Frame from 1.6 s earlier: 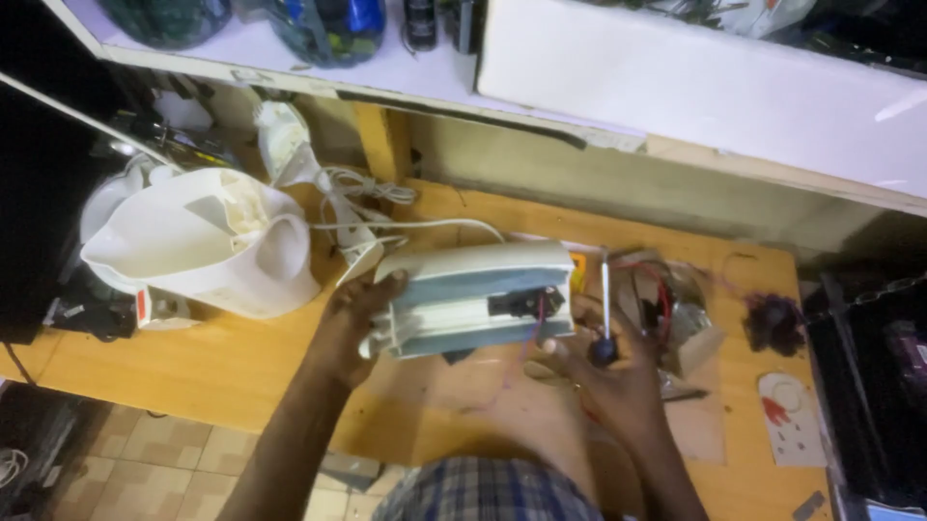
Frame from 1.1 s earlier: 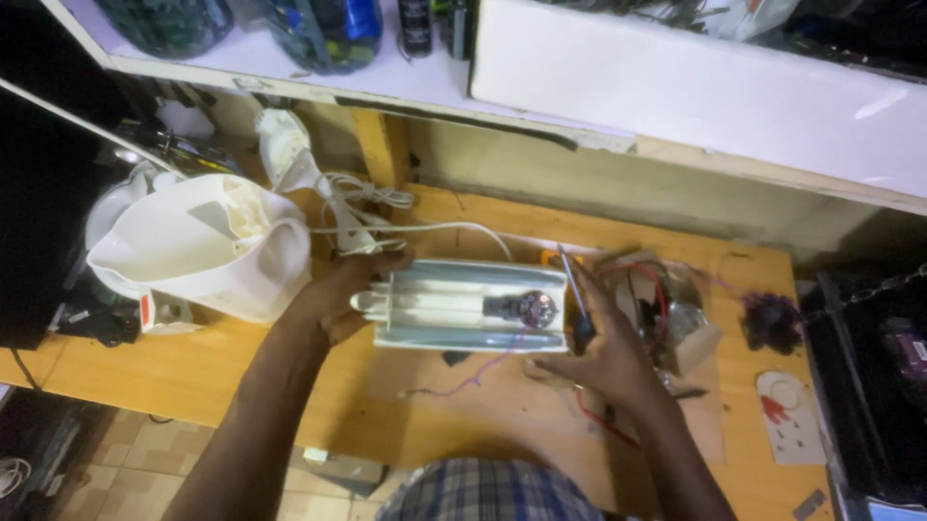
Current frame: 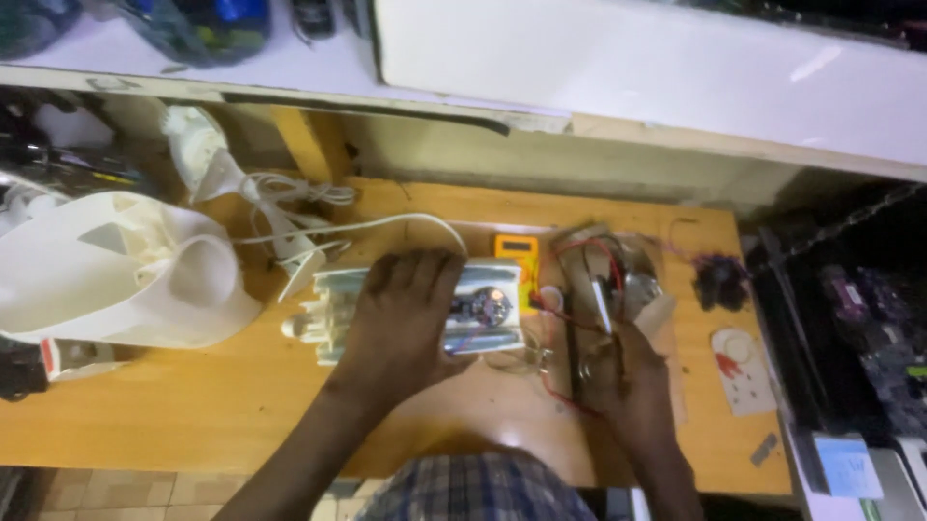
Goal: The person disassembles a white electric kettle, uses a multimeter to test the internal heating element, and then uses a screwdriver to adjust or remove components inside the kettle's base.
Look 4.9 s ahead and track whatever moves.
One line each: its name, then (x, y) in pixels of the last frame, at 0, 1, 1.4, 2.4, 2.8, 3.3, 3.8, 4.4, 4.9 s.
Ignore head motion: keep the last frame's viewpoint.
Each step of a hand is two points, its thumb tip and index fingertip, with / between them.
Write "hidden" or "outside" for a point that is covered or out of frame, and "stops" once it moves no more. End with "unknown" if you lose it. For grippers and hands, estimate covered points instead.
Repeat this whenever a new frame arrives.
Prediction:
blue-handled screwdriver: (608, 330) (568, 351) stops
left hand: (472, 351)/(461, 259) (475, 346)/(461, 259) (478, 351)/(465, 262) (478, 355)/(464, 260) (468, 360)/(462, 258) (464, 364)/(458, 260) stops
right hand: (604, 345)/(593, 327) (695, 374)/(705, 390) (693, 377)/(693, 367) (713, 320)/(696, 315) (612, 301)/(616, 289) (542, 295)/(543, 277) (507, 310)/(506, 298) (504, 305)/(487, 301) (503, 309)/(494, 294)

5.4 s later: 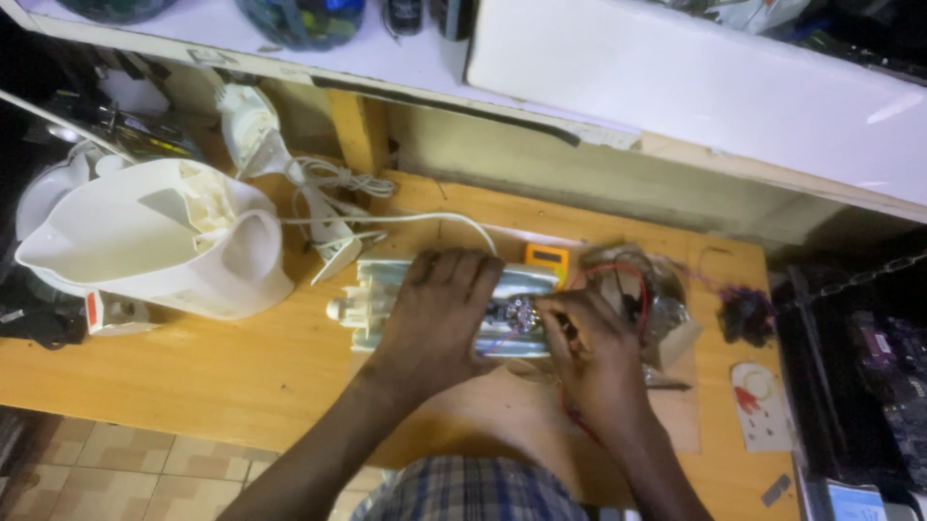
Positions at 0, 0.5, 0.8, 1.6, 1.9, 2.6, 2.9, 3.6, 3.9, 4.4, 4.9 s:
blue-handled screwdriver: (597, 353) (597, 353) (587, 357) (671, 348) (694, 331) (643, 303) stops
left hand: (503, 355)/(498, 267) (502, 359)/(498, 266) (507, 364)/(512, 251) (509, 362)/(515, 271) stops
right hand: (546, 317)/(537, 304) (591, 355)/(601, 357) (566, 389)/(598, 399) (686, 352)/(706, 340) (739, 339)/(744, 314) (667, 311)/(687, 284) (667, 308)/(687, 283) (667, 306)/(692, 286) (675, 306)/(691, 284) stops

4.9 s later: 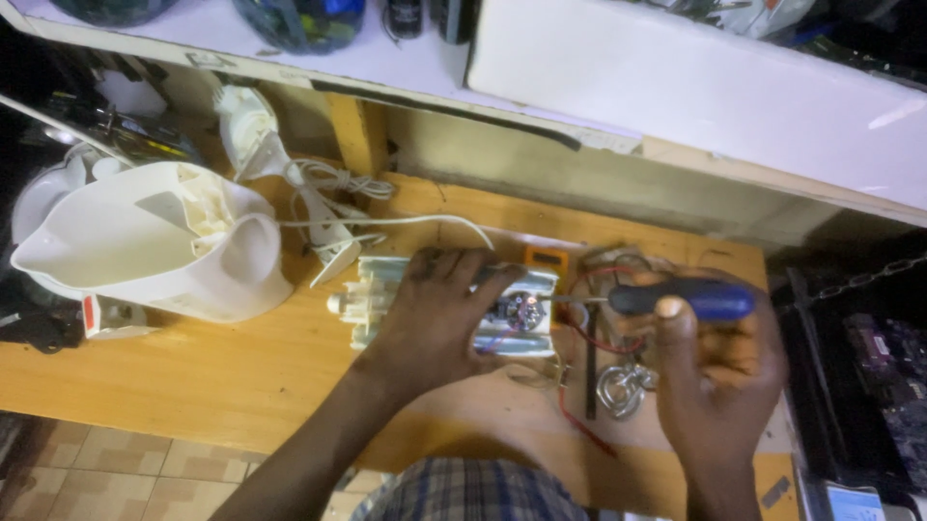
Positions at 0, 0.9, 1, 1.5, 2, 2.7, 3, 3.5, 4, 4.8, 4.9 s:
blue-handled screwdriver: (649, 301) (583, 323) (577, 322) (571, 312) (574, 302) (569, 312) (568, 325) (564, 333) (564, 346) (684, 308) (673, 313)
right hand: (677, 302)/(692, 283) (556, 324)/(557, 296) (554, 324)/(549, 297) (551, 327)/(551, 293) (540, 308)/(550, 290) (542, 312)/(543, 297) (546, 326)/(539, 305) (547, 343)/(536, 299) (544, 355)/(539, 310) (713, 264)/(684, 270) (679, 271)/(694, 273)

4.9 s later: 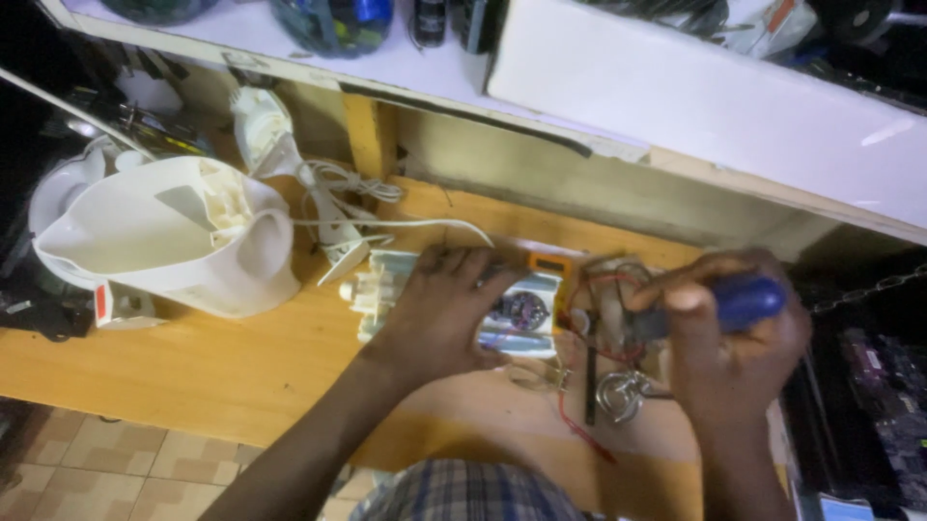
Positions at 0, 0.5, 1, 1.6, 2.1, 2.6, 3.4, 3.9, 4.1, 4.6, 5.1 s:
blue-handled screwdriver: (675, 317) (632, 302) (624, 298) (605, 306) (585, 301) (591, 296) (595, 295) (592, 294) (594, 294) (602, 294) (603, 290)
right hand: (682, 276)/(695, 279) (625, 274)/(661, 274) (608, 267)/(640, 267) (583, 317)/(606, 289) (628, 358)/(567, 271) (629, 342)/(584, 266) (614, 351)/(604, 252) (614, 346)/(598, 253) (590, 316)/(596, 257) (597, 308)/(589, 272) (609, 311)/(600, 259)

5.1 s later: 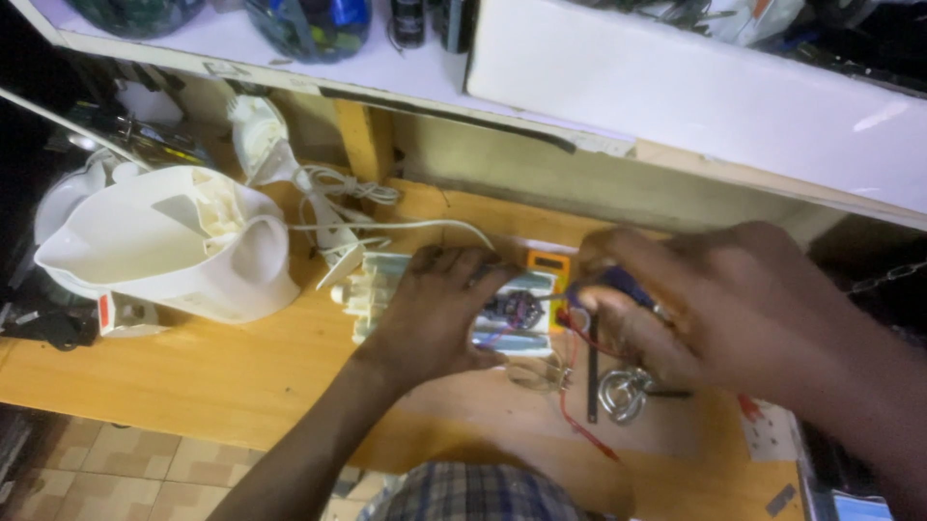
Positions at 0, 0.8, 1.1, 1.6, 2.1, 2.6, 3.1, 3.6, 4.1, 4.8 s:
right hand: (602, 310)/(592, 258) (599, 304)/(597, 244) (591, 318)/(596, 230) (582, 308)/(586, 251) (585, 307)/(603, 264) (619, 339)/(589, 271) (592, 314)/(592, 235) (596, 303)/(586, 266) (603, 317)/(613, 269) (586, 309)/(633, 282)

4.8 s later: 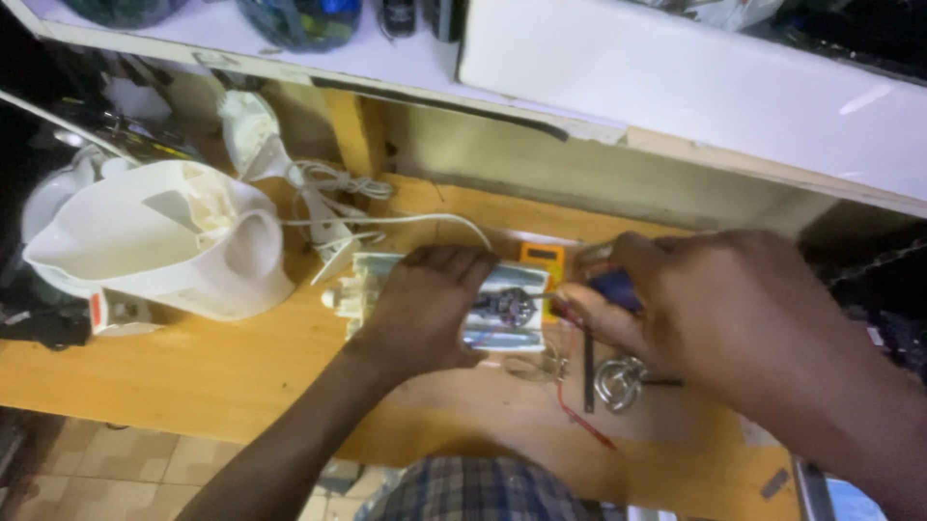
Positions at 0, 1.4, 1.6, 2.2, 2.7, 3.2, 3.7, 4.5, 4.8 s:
blue-handled screwdriver: (598, 291) (574, 355) (573, 352) (578, 357) (590, 353) (568, 374) (552, 365) (606, 374) (587, 362)
left hand: (478, 353)/(497, 260) (476, 342)/(474, 262) (485, 339)/(479, 260) (489, 329)/(489, 264) (490, 333)/(493, 263) (489, 334)/(485, 258) (487, 334)/(487, 260) (499, 327)/(488, 251) (499, 329)/(487, 251)
right hand: (574, 302)/(621, 274) (578, 402)/(574, 335) (575, 394)/(583, 333) (576, 394)/(589, 337) (584, 366)/(584, 343) (562, 392)/(558, 365) (519, 415)/(563, 368) (600, 392)/(602, 366) (578, 384)/(583, 348)

